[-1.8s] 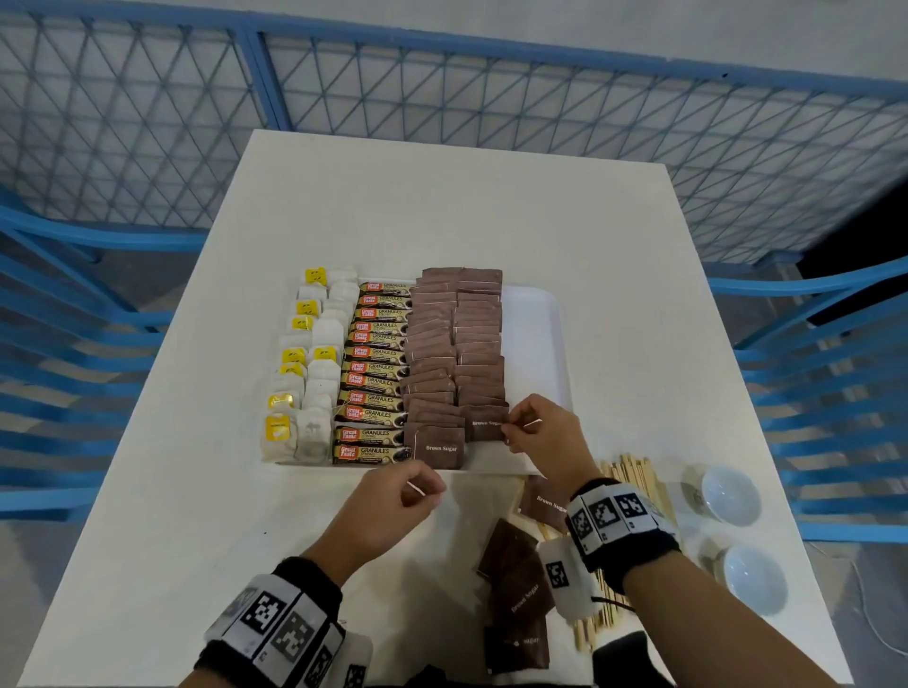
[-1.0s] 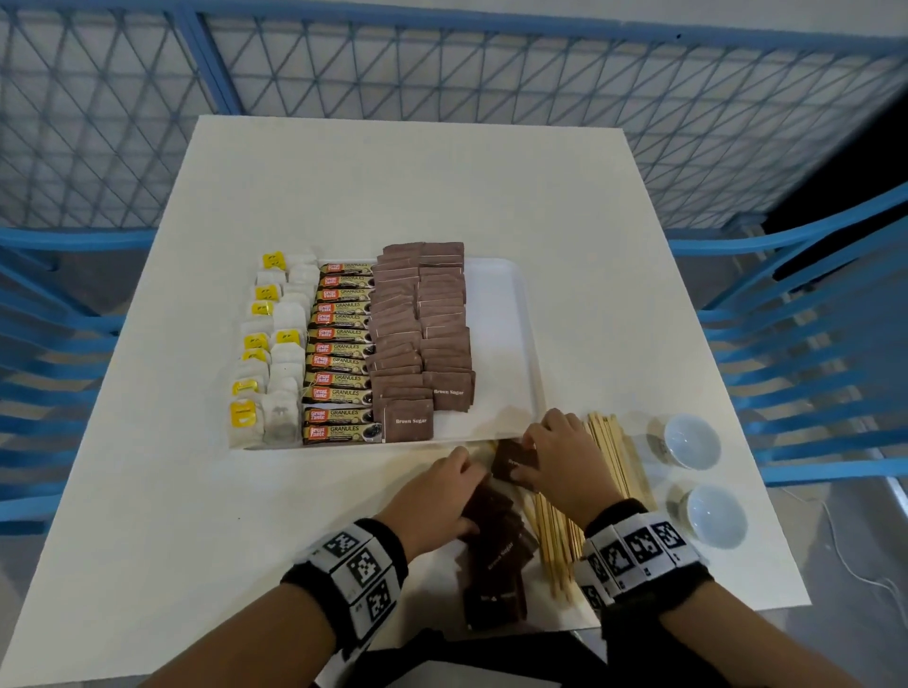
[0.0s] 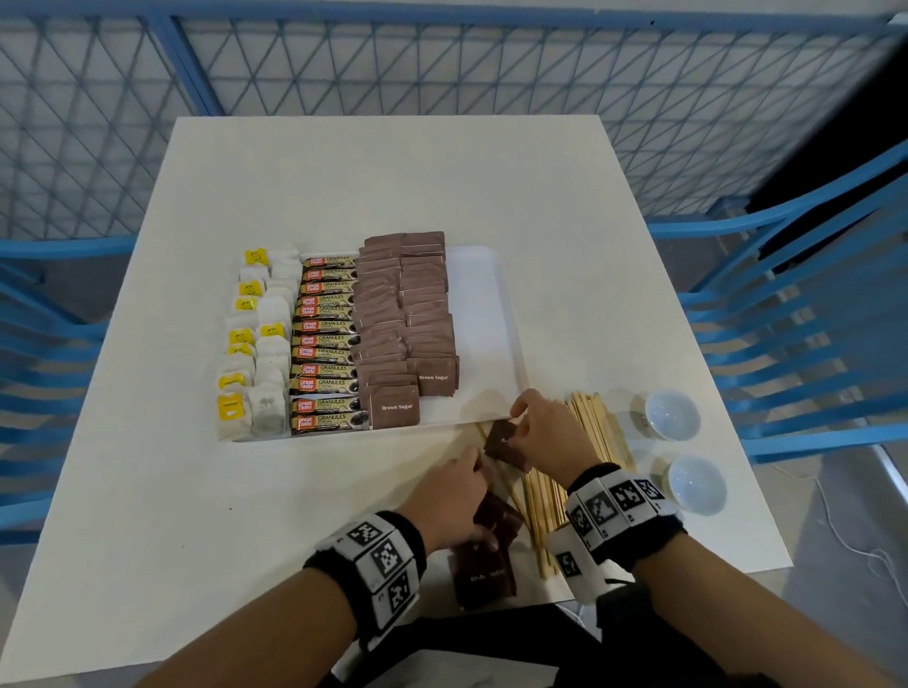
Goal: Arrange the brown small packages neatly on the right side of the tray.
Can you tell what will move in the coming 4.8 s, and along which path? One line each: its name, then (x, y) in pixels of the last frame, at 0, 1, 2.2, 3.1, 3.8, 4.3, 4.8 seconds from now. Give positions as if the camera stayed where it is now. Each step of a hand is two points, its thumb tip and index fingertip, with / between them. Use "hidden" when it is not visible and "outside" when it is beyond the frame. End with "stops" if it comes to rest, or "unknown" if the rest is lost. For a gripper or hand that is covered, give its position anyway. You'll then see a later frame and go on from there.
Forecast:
bunch of brown sugar packets: (487, 553) (480, 567) (415, 502) (362, 405) (347, 418) (347, 419) (351, 410)
brown sugar packet: (504, 443) (502, 434) (461, 474) (411, 396) (454, 381) (436, 377) hidden
left hand: (499, 542)/(484, 482) (475, 568)/(477, 526) (420, 498)/(413, 490) (384, 402)/(365, 383) (360, 410)/(356, 391) (361, 411)/(358, 389) (375, 411)/(369, 386)
right hand: (516, 433)/(513, 412) (500, 430)/(503, 433) (448, 488)/(449, 453) (409, 419)/(417, 403) (468, 381)/(468, 372) (444, 377)/(454, 365) (381, 400)/(385, 400)

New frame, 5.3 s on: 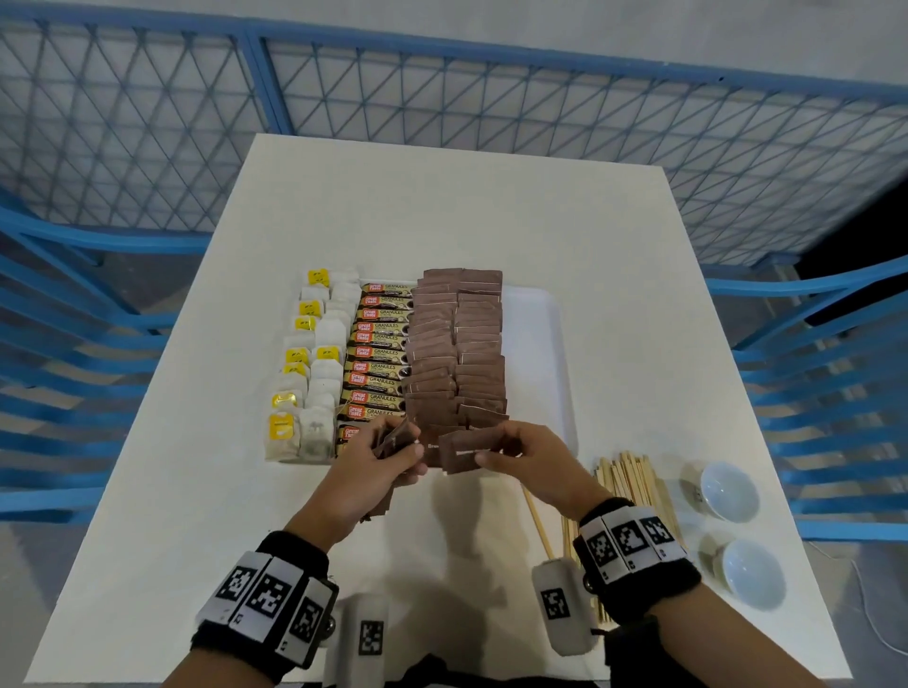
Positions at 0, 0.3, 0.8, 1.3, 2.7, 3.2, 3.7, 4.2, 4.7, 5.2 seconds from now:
bunch of brown sugar packets: (393, 451) (367, 480) (378, 478) (394, 458) (368, 463) (362, 458) (383, 457) (395, 454) (395, 457) (365, 488)
brown sugar packet: (467, 450) (507, 435) (487, 430) hidden hidden hidden hidden hidden hidden hidden
brown sugar packet: hidden hidden hidden hidden (500, 448) (485, 441) (473, 445) hidden hidden hidden
brown sugar packet: hidden hidden hidden hidden hidden hidden (410, 434) (438, 445) (448, 453) (496, 439)
left hand: (420, 448)/(420, 435) (381, 453)/(395, 435) (389, 447)/(409, 428) (409, 434)/(417, 412) (395, 455)/(410, 442) (383, 448)/(392, 415) (406, 442)/(413, 421) (427, 445)/(425, 426) (428, 453)/(427, 438) (385, 447)/(406, 445)
right hand: (477, 457)/(473, 445) (515, 444)/(525, 440) (493, 439)/(510, 428) (451, 431)/(462, 432) (514, 459)/(519, 449) (495, 448)/(509, 433) (469, 413)/(476, 406) (434, 457)/(444, 434) (463, 465)/(471, 456) (516, 441)/(517, 437)

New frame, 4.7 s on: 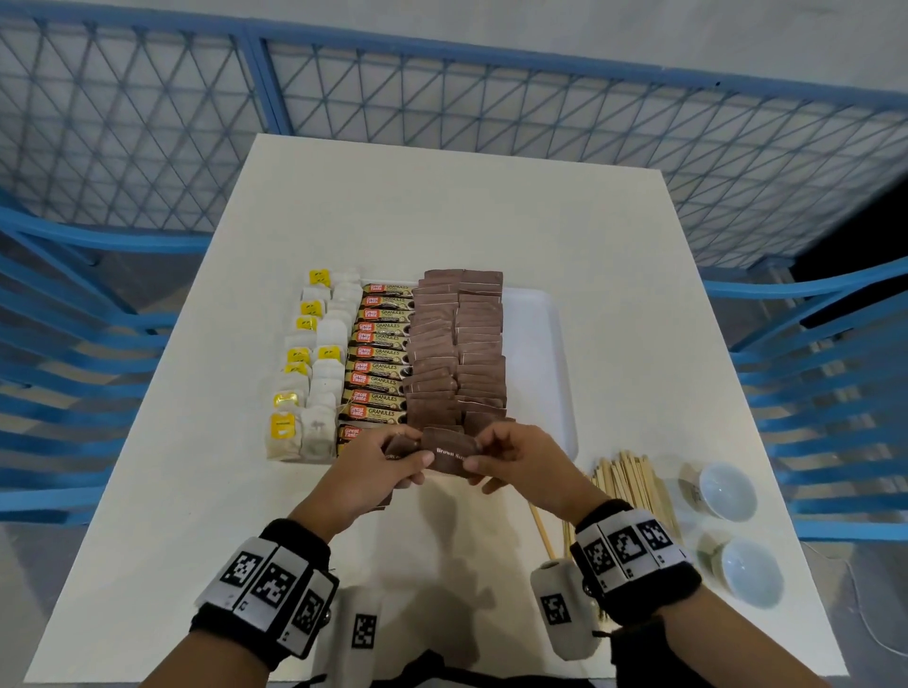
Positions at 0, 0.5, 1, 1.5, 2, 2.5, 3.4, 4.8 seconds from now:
bunch of brown sugar packets: (397, 457) (368, 487) (355, 483) (393, 484) (392, 485) (392, 486) (405, 454) (430, 443)
brown sugar packet: (450, 452) (497, 439) (486, 447) hidden hidden hidden hidden hidden
brown sugar packet: hidden hidden hidden (424, 453) (456, 454) (455, 448) (485, 445) hidden
left hand: (431, 452)/(429, 437) (388, 446)/(408, 444) (377, 445)/(386, 435) (428, 452)/(422, 443) (438, 452)/(430, 455) (437, 448)/(437, 440) (405, 440)/(417, 415) (410, 433)/(419, 428)
right hand: (465, 464)/(473, 455) (517, 441)/(518, 436) (495, 450)/(511, 427) (429, 468)/(441, 463) (475, 436)/(463, 434) (463, 462)/(466, 457) (475, 446)/(486, 411) (455, 428)/(453, 420)

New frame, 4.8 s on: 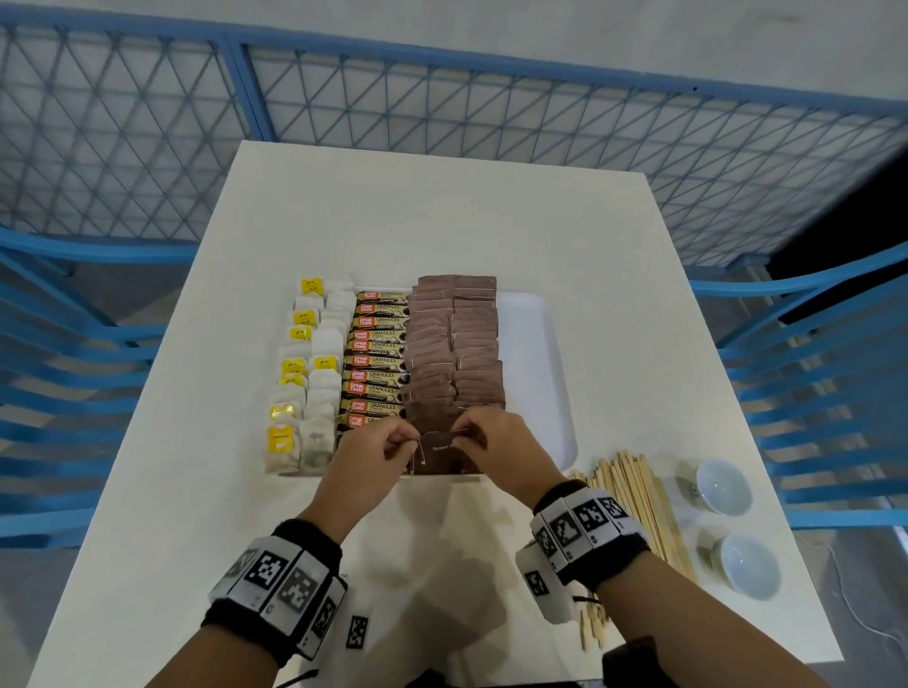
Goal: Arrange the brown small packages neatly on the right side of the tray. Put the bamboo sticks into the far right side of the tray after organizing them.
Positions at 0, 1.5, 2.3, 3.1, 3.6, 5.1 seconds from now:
bundle of bamboo sticks: (627, 511) (622, 537) (626, 545) (631, 535) (633, 526) (613, 458)
left hand: (412, 442)/(420, 436) (588, 522)/(574, 505) (608, 519)/(607, 508) (627, 484)/(613, 479) (660, 468)/(628, 488) (602, 415)/(598, 419)
right hand: (456, 435)/(454, 427) (619, 531)/(630, 493) (615, 526)/(616, 510) (609, 513)/(601, 500) (604, 493)/(600, 480) (601, 489)/(626, 470)

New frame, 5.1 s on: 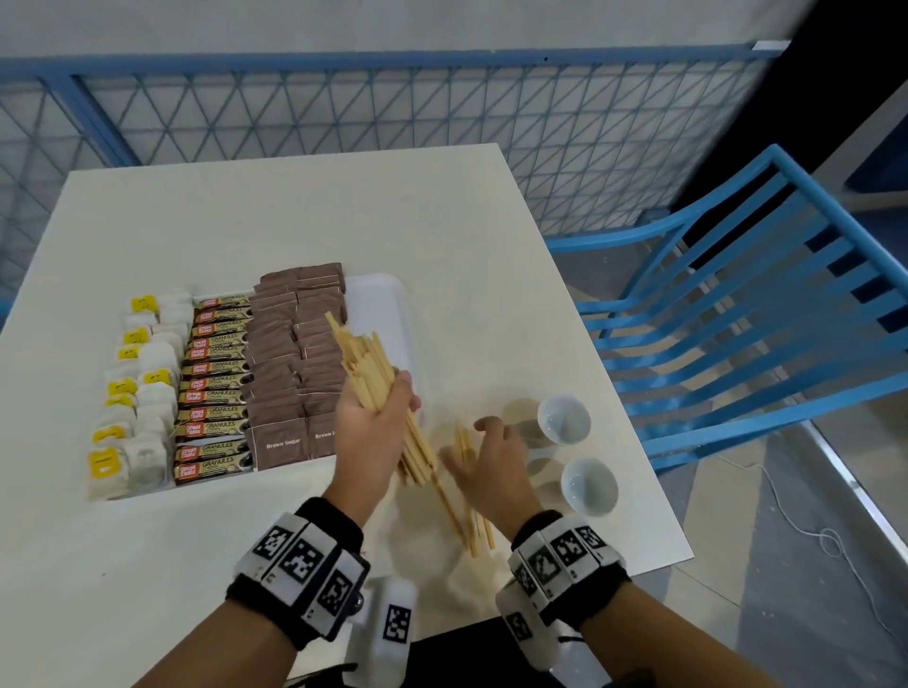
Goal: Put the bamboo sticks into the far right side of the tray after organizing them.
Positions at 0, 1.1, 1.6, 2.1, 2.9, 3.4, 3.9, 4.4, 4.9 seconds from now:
bundle of bamboo sticks: (383, 404) (386, 459) (373, 416) (388, 385) (425, 394) (434, 356) (401, 401) (391, 459) (379, 437)
left hand: (401, 369)/(398, 374) (406, 417)/(405, 416) (385, 378)/(379, 373) (411, 365)/(397, 355) (437, 412)/(396, 368) (375, 393)/(435, 411) (387, 405)/(423, 414) (406, 438)/(411, 395) (423, 450)/(426, 411)
right hand: (444, 444)/(476, 423) (418, 436)/(417, 432) (393, 424)/(405, 388) (409, 463)/(362, 423) (388, 377)/(395, 390) (400, 313)/(407, 321) (349, 382)/(361, 388) (368, 455)/(365, 460) (375, 452)/(366, 438)

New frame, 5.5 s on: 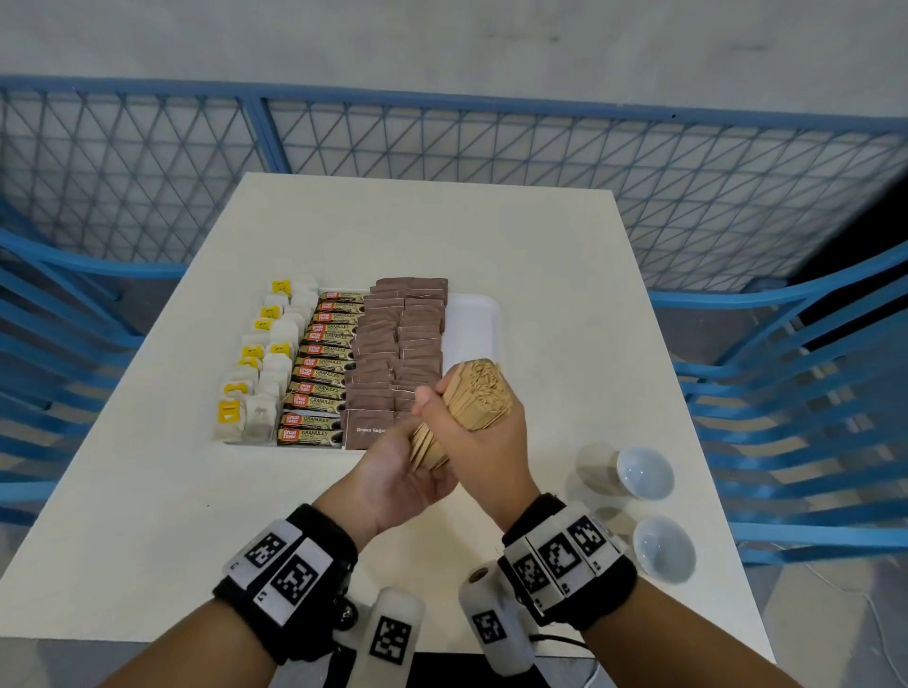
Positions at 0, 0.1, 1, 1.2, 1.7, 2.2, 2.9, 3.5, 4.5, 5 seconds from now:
bundle of bamboo sticks: (463, 411) (455, 413) hidden hidden hidden (381, 411) (458, 375) (473, 363) (472, 367) (472, 372)
left hand: (431, 402)/(465, 415) (432, 394)/(464, 415) (462, 459)/(466, 456) (476, 461)/(475, 452) (449, 460)/(470, 427) (394, 344)/(395, 311) (468, 359)/(464, 381) (477, 360)/(475, 367) (296, 396)/(267, 367) (244, 457)/(233, 431)
right hand: (419, 393)/(436, 393) (407, 403)/(425, 398) (415, 465)/(397, 472) (414, 450)/(429, 459) (431, 480)/(404, 475) (359, 451)/(360, 431) (439, 389)/(429, 385) (473, 376)/(477, 379) (453, 453)/(491, 388) (451, 468)/(491, 396)

